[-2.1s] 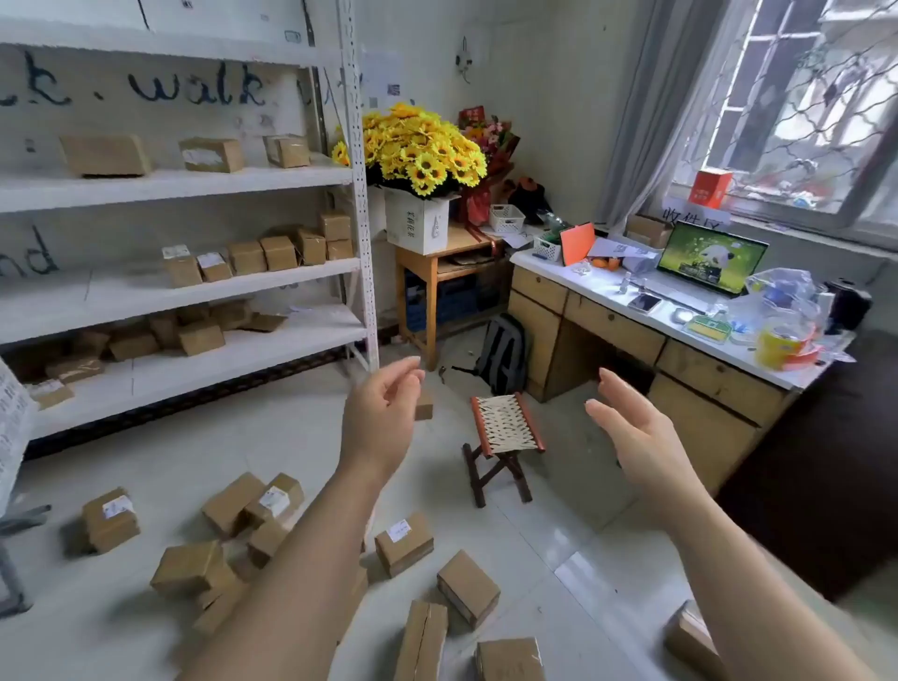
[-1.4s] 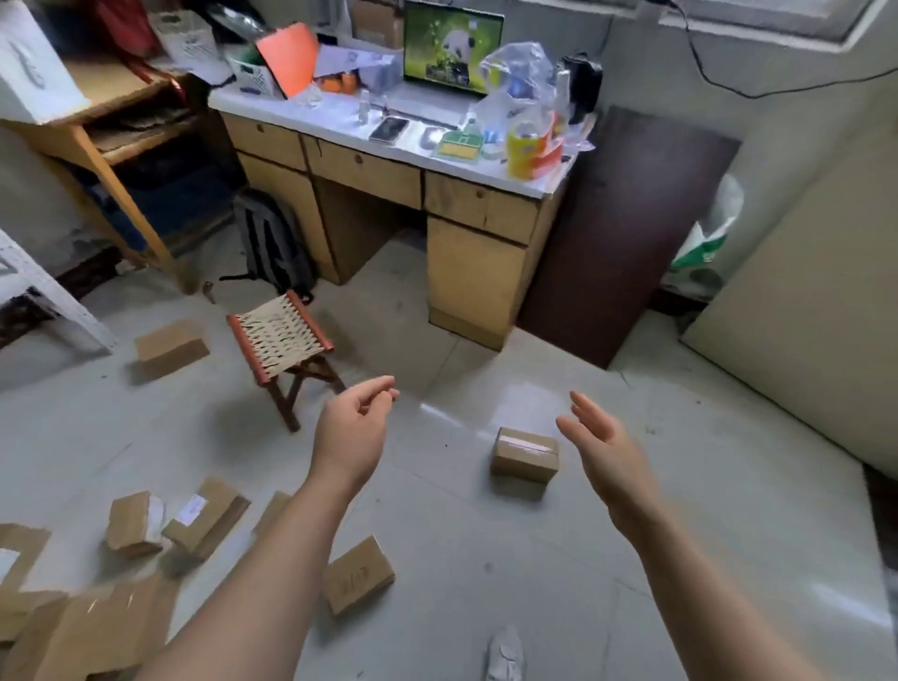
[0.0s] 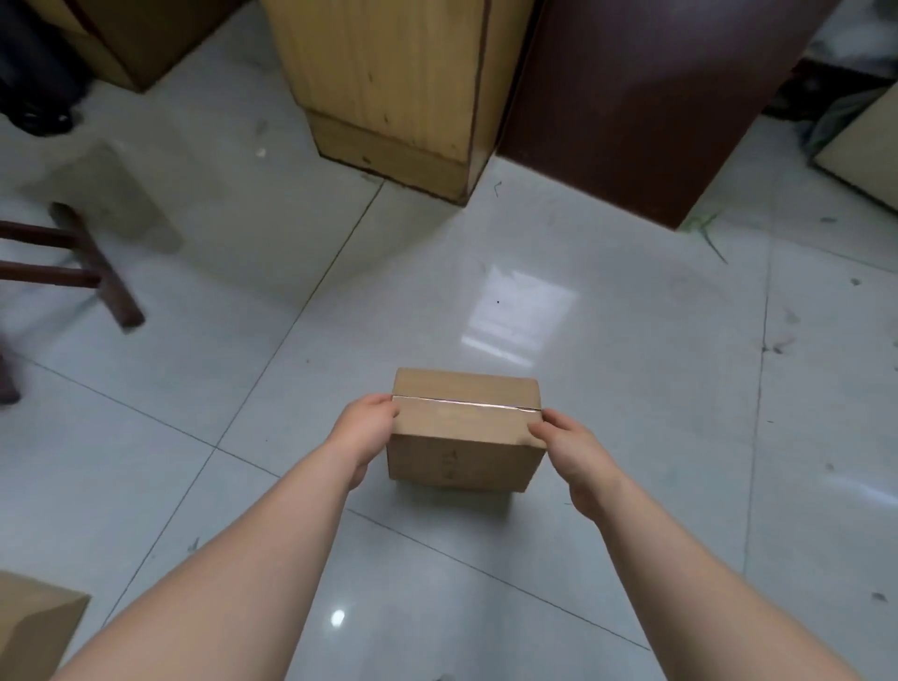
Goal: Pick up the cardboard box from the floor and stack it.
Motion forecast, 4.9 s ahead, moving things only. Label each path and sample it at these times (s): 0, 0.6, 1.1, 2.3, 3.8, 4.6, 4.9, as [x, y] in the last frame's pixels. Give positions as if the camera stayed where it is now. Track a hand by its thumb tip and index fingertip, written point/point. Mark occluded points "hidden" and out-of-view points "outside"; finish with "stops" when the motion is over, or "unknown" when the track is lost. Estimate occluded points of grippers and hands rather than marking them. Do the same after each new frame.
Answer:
cardboard box marked 2612: [464, 428] [229, 510] [63, 581] outside hidden hidden hidden
left hand: [391, 409]/[411, 402] [107, 540]/[120, 533] outside outside unknown
right hand: [535, 426]/[522, 414] [255, 462]/[264, 456] [69, 521]/[58, 520] outside unknown

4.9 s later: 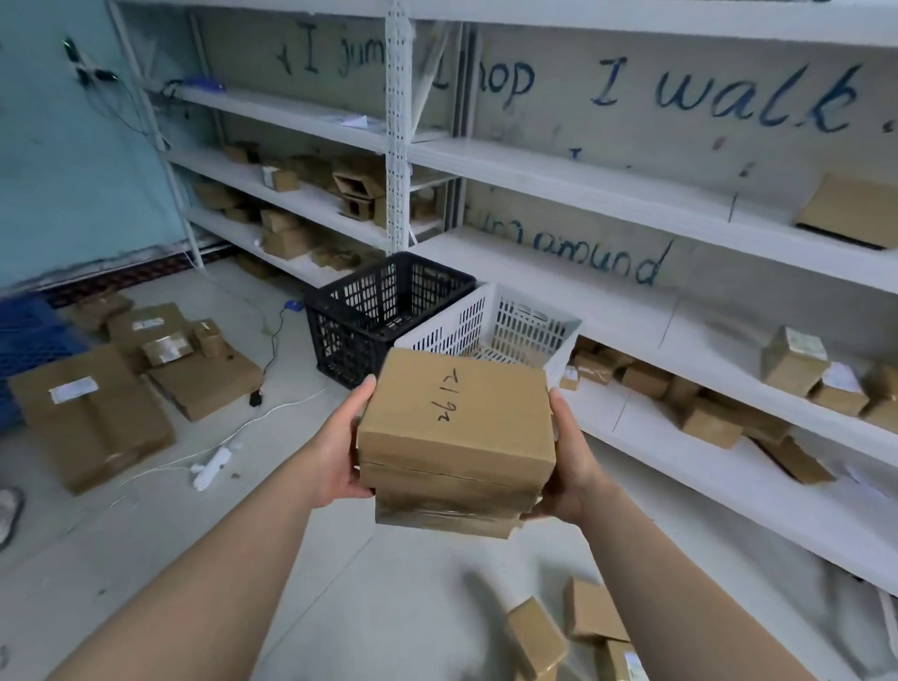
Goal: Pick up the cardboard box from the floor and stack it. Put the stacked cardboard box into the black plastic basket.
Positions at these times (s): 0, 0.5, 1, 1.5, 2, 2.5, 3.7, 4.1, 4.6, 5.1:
cardboard box marked 2612: [457, 421] [398, 278] [392, 232] [388, 238] [395, 259] [400, 291] [384, 248] hidden hidden hidden
cardboard box marked 2613: [449, 508] [383, 327] [382, 267] [377, 264] [379, 278] [382, 311] [373, 265] hidden hidden hidden
left hand: [381, 376]/[400, 415] [351, 252]/[366, 287] [357, 215]/[370, 242] [359, 225]/[371, 242] [379, 259]/[386, 271] [386, 287]/[389, 299] [495, 301]/[497, 306] [566, 459]/[573, 474] outside outside
right hand: [550, 386]/[498, 432] [464, 265]/[439, 304] [433, 218]/[426, 257] [426, 233]/[410, 249] [426, 270]/[413, 276] [423, 308]/[425, 313] [505, 342]/[522, 348] [563, 579]/[592, 597] outside outside

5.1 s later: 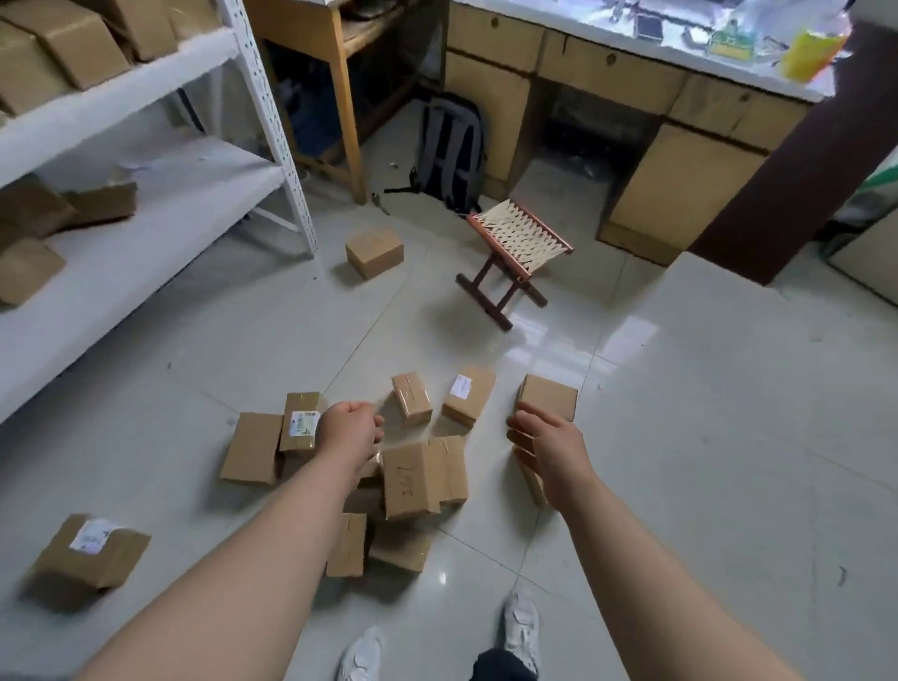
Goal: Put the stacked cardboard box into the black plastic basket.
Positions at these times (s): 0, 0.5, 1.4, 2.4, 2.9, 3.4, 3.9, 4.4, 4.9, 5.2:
cardboard box marked 2617: [410, 479] [410, 479] [410, 479] [443, 453] [451, 446] [484, 427] [471, 430] [399, 421] [49, 568] hidden
left hand: [367, 406]/[378, 409] [359, 466]/[367, 465] [372, 508]/[370, 517] [407, 461]/[403, 456] [415, 452]/[418, 448] [449, 429]/[455, 424] [438, 426]/[438, 422] [347, 440]/[344, 439] outside unknown
right hand: [517, 415]/[514, 403] [464, 408]/[457, 405] [403, 439]/[401, 437] [467, 430]/[461, 431] [480, 429]/[470, 429] [517, 418]/[510, 419] [497, 417]/[491, 424] [428, 389]/[421, 401] [124, 423]/[133, 454] outside

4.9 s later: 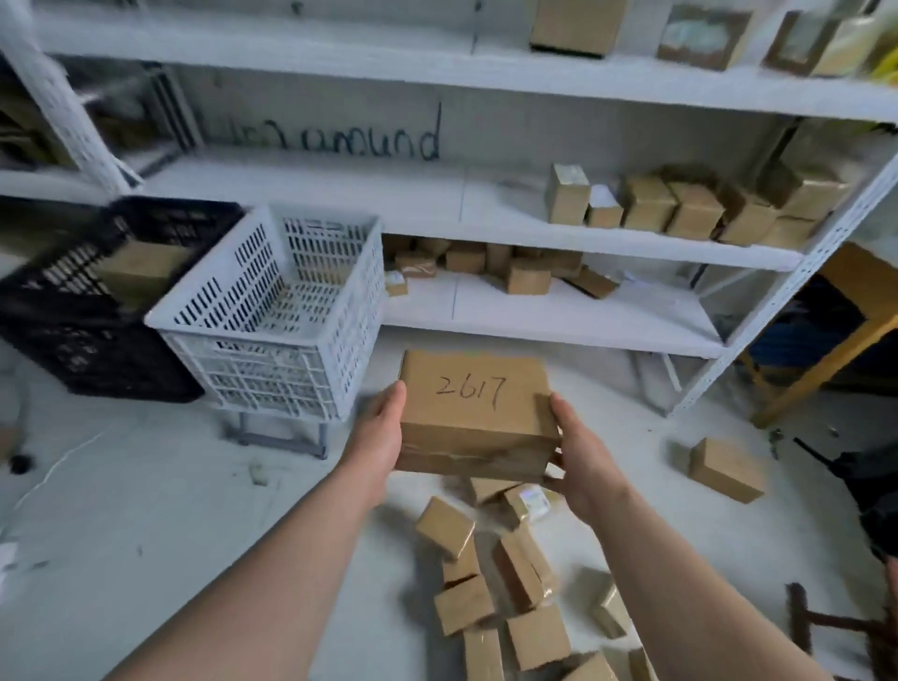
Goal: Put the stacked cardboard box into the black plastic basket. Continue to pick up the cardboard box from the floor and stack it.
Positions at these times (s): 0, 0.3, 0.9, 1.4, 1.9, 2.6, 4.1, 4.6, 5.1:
cardboard box marked 2617: [474, 413] [255, 286] [56, 216] [67, 270] [92, 312] [120, 344] hidden hidden hidden
left hand: [399, 373]/[402, 387] [162, 269]/[182, 284] outside outside/[16, 271] [43, 307]/[58, 317] [87, 334]/[93, 345] [345, 340]/[334, 358] [476, 482]/[477, 497] [493, 541]/[499, 550]
right hand: [552, 395]/[530, 408] [338, 258]/[317, 279] [126, 187]/[127, 212] [98, 227]/[116, 256] [113, 288]/[105, 302] [141, 323]/[131, 336] [417, 463]/[424, 460] [553, 618]/[544, 607] [558, 635]/[561, 631]

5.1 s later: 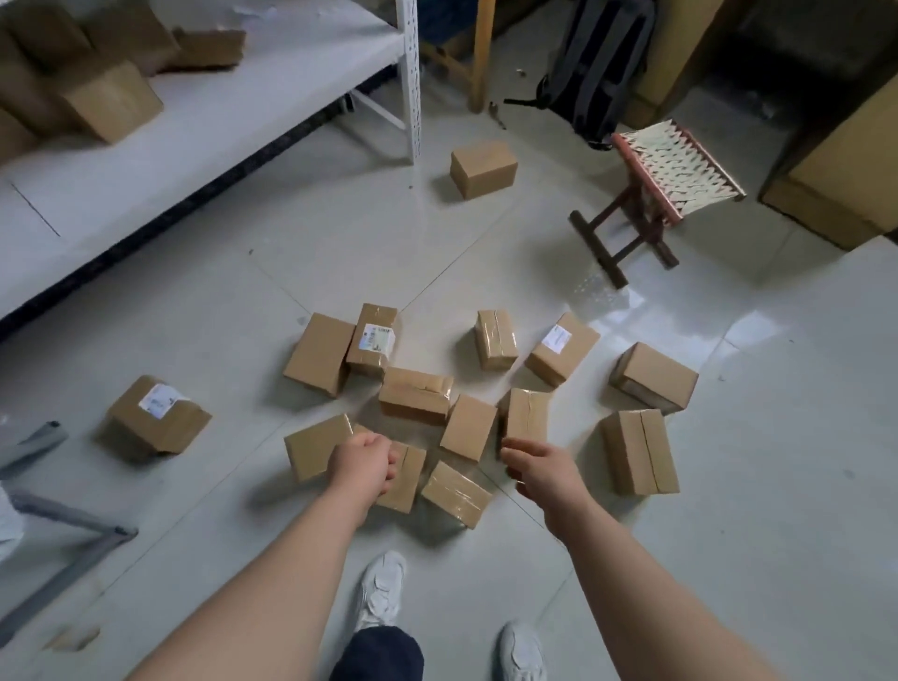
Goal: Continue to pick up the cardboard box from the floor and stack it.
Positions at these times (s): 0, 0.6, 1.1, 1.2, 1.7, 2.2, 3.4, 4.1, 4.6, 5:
small narrow taped cardboard box: [403, 477] [403, 477] [407, 473] [407, 472] [405, 484] [398, 492] outside hidden outside outside
small plain cardboard box: [456, 494] [456, 494] [452, 498] [453, 496] [448, 480] [428, 478] outside hidden outside outside
left hand: [378, 441]/[391, 442] [407, 493]/[391, 480] [420, 494]/[392, 477] [419, 492]/[391, 476] [409, 497]/[388, 476] [378, 472]/[401, 474] outside unknown
right hand: [503, 451]/[500, 441] [444, 498]/[451, 462] [441, 502]/[455, 453] [439, 507]/[453, 453] [458, 470]/[454, 458] [442, 452]/[425, 465] [36, 298]/outside unknown

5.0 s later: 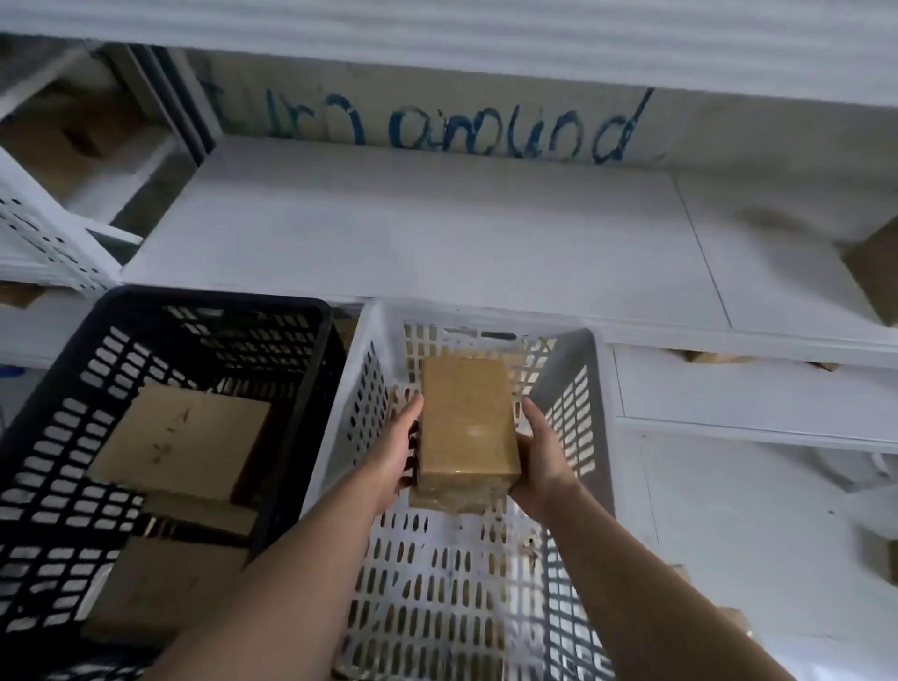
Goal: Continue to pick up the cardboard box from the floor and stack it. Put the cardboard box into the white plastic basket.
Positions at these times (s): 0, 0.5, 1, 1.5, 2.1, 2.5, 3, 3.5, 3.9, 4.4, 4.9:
small narrow taped cardboard box: [452, 498] hidden hidden hidden outside hidden hidden hidden hidden hidden hidden
small plain cardboard box: [467, 423] [450, 413] [440, 418] [440, 418] [440, 418] hidden hidden hidden hidden hidden hidden
left hand: [435, 388]/[436, 414] [414, 392]/[434, 411] [422, 379]/[410, 384] [601, 434]/[611, 442] outside outside outside outside outside outside outside
right hand: [523, 402]/[478, 431] [497, 405]/[464, 421] [504, 407]/[494, 412] [792, 552]/[753, 518] outside outside outside outside outside outside outside

